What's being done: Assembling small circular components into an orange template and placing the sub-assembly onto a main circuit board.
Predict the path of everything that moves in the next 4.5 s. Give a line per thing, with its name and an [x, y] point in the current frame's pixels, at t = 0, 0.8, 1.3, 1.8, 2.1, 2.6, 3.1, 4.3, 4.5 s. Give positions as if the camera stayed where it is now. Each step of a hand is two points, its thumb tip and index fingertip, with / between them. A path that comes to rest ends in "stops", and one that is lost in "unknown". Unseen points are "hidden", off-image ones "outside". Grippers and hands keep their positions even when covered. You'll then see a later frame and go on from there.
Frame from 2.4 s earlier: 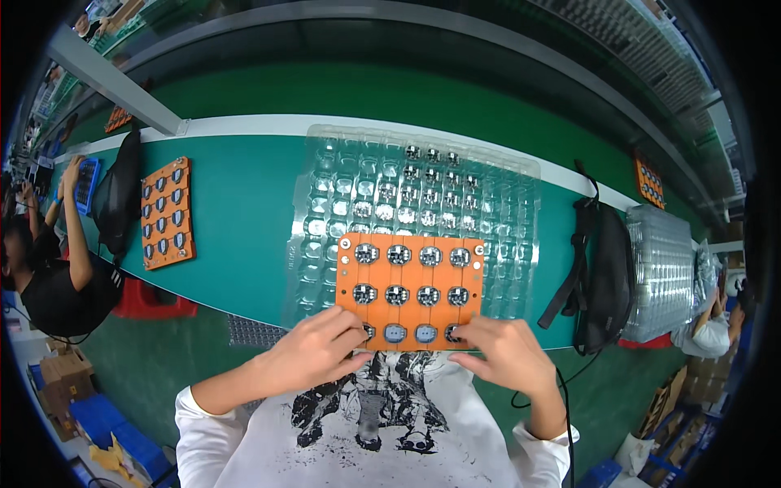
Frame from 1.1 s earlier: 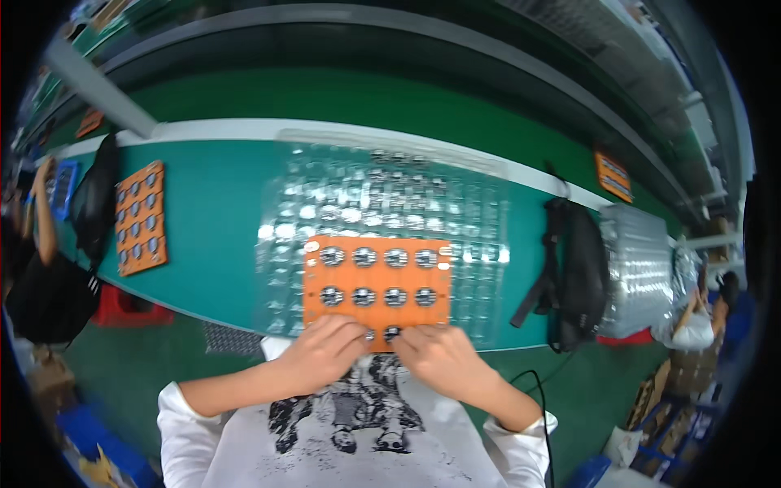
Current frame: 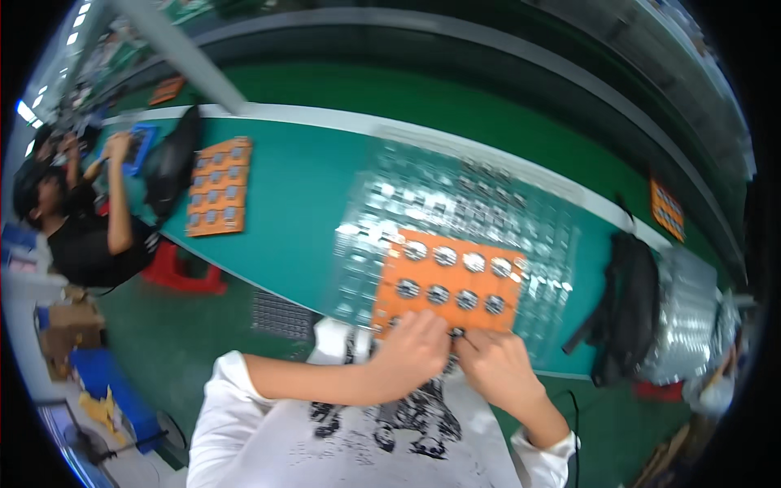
orange template board: [449, 289] [447, 292] [462, 244] [482, 91] [461, 82] [285, 32] stops
orange template board: [220, 187] [220, 187] [220, 187] [220, 187] [220, 187] [220, 187] [220, 187] [243, 173] [300, 209]
left hand: [430, 353]/[428, 347] [377, 289]/[377, 262] [387, 225]/[402, 209] [444, 85]/[453, 86] [423, 85]/[416, 82] [181, 179]/[177, 176] [212, 223]/[223, 230] [196, 200]/[202, 202] [228, 231]/[230, 229]
right hand: [465, 356]/[469, 358] [501, 327]/[513, 310] [540, 299]/[544, 276] [530, 119]/[529, 118] [518, 114]/[514, 111] [493, 178]/[494, 168] [435, 164]/[434, 154] [259, 155]/[258, 163] [352, 220]/[352, 200]

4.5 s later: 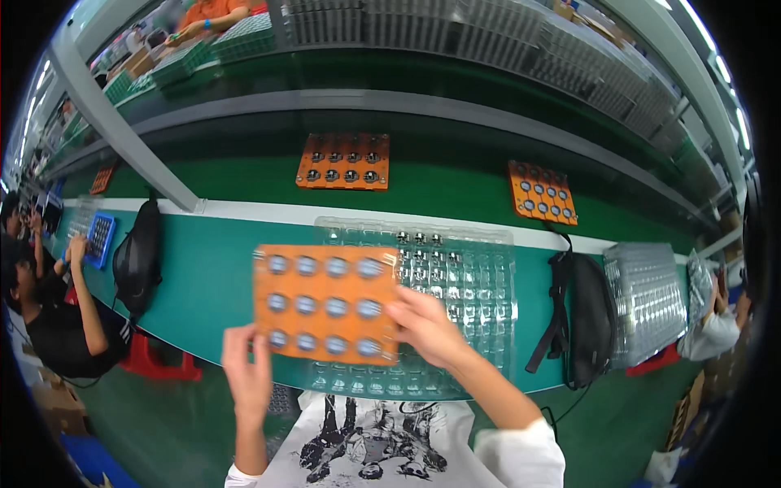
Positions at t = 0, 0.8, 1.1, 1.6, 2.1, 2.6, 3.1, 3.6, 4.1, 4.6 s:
orange template board: [326, 304] [420, 337] stops
small round circuit component: hidden [459, 261] [465, 307] [479, 317] stops
small round circuit component: hidden hidden [413, 234] [395, 308] [398, 309] [436, 305] stops
small round circuit component: hidden hidden hidden hidden [453, 303] [444, 314] [494, 310] stops
small round circuit component: hidden hidden hidden hidden hidden hidden [434, 311] [441, 311] [455, 310] [469, 308]
small round circuit component: hidden hidden hidden hidden hidden hidden [464, 237] [466, 346] [467, 343] [513, 335]
left hand: [257, 335]/[256, 332] [392, 261]/[382, 261] [414, 236]/[410, 233] [388, 315]/[391, 308] [389, 316]/[389, 306] [438, 242]/[434, 234] [444, 321]/[447, 316] [452, 321]/[460, 311] [470, 301]/[469, 289] [462, 296]/[461, 290]
right hand: [385, 306]/[372, 288] [471, 261]/[472, 258] [479, 308]/[481, 305] [471, 299]/[472, 294] [457, 308]/[459, 307] [449, 319]/[452, 316] [475, 242]/[477, 239] [487, 353]/[487, 347] [493, 349]/[498, 343] [510, 279]/[511, 276]

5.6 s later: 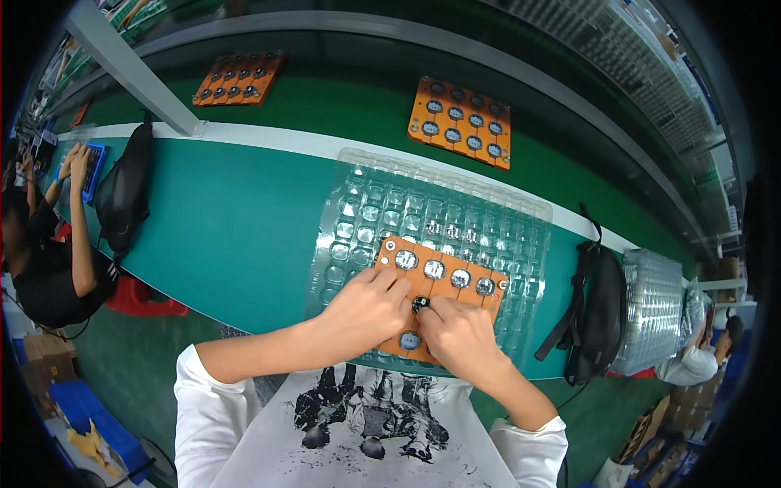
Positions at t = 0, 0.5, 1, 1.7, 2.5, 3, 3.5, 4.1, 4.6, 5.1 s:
orange template board: [434, 305] [434, 305] [434, 305] [434, 305] [434, 305] [475, 328] [541, 312] stops
left hand: [381, 319]/[384, 308] [445, 238]/[440, 232] [453, 250]/[452, 239] [407, 352]/[418, 345] [457, 260]/[460, 245] [463, 275]/[464, 272] [475, 261]/[472, 259] [478, 373]/[484, 364] [484, 369]/[488, 360] [463, 256]/[467, 249]
right hand: [427, 324]/[431, 324] [487, 242]/[488, 237] [502, 346]/[505, 343] [512, 341]/[514, 334] [546, 262]/[546, 261] [538, 332]/[536, 328] [532, 372]/[533, 366] [560, 274]/[559, 271] [556, 304]/[559, 302] [524, 366]/[521, 360]

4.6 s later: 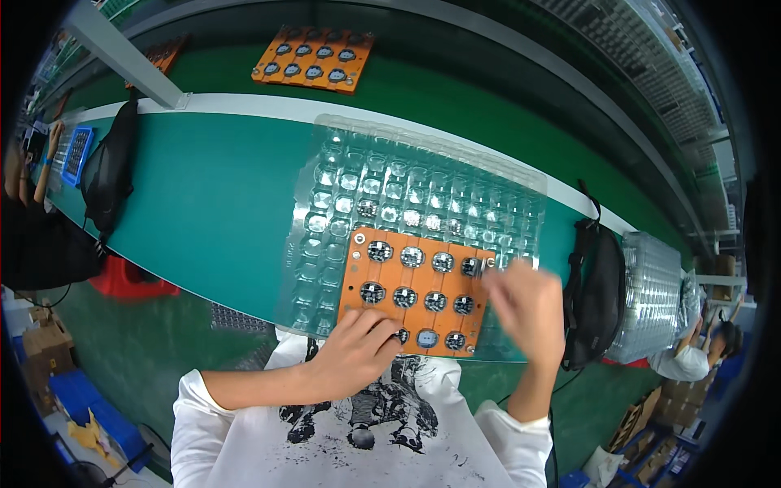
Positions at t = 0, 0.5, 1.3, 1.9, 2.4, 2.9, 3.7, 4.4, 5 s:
orange template board: [416, 293] [416, 293] [416, 293] [416, 293] [454, 284] [440, 294] [419, 65] [77, 65] [77, 65]
orange template board: [314, 59] [314, 59] [314, 59] [314, 59] [314, 59] [314, 59] [241, 56] [231, 49] [378, 148]
left hand: [389, 355]/[391, 345] [361, 214]/[366, 205] [372, 315]/[388, 297] [429, 318]/[435, 263] [372, 295]/[369, 249] [379, 263]/[384, 227] [244, 61]/[248, 63] [225, 68]/[228, 62] [350, 244]/[353, 234]
right hand: [486, 285]/[490, 283] [441, 360]/[435, 352] [454, 351]/[470, 321] [436, 307]/[461, 258] [491, 317]/[500, 281] [510, 278]/[509, 250] [485, 79]/[479, 78] [474, 146]/[453, 136] [450, 139]/[434, 130]

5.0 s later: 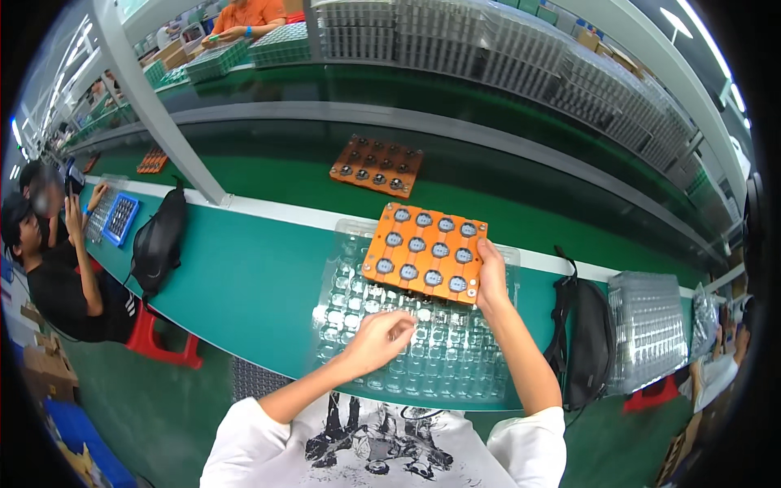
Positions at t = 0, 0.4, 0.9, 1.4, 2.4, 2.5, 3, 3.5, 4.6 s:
orange template board: [426, 251] [402, 243] [341, 234] stops
left hand: [409, 332]/[410, 323] [354, 322]/[354, 313] [290, 248]/[291, 240] [306, 267]/[310, 261] [324, 311]/[321, 306] [321, 309]/[318, 306] [317, 236]/[318, 231] [319, 231]/[319, 229] [303, 230]/[304, 210]
right hand: [481, 238]/[466, 232] [471, 230]/[469, 230] [409, 323]/[413, 321] [401, 283]/[403, 283] [371, 278]/[371, 277] [370, 279]/[371, 277] [367, 329]/[372, 329] [350, 272]/[352, 272] [402, 252]/[404, 252]

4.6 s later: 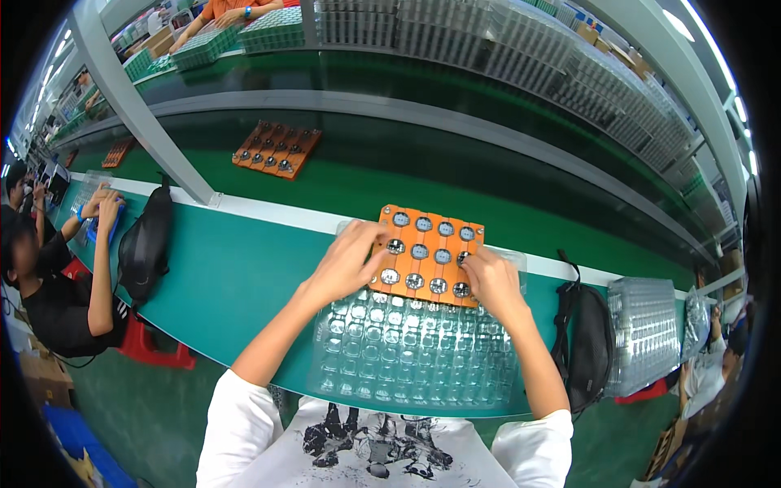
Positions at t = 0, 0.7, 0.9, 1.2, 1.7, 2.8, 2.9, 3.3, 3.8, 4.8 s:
left hand: [384, 250]/[386, 230] [371, 293]/[374, 289] [375, 307]/[378, 300] [367, 307]/[373, 302] [396, 214]/[391, 212] [400, 223]/[400, 220] [399, 222]/[400, 220] [398, 222]/[397, 214] [400, 276]/[400, 274] [380, 248]/[376, 232]
right hand: [470, 268]/[472, 268] [460, 320]/[464, 321] [457, 323]/[457, 322] [460, 275]/[460, 276] [452, 265]/[452, 265] [472, 240]/[474, 243] [473, 239]/[477, 244] [434, 301]/[437, 300] [460, 246]/[462, 249] [484, 251]/[480, 250]

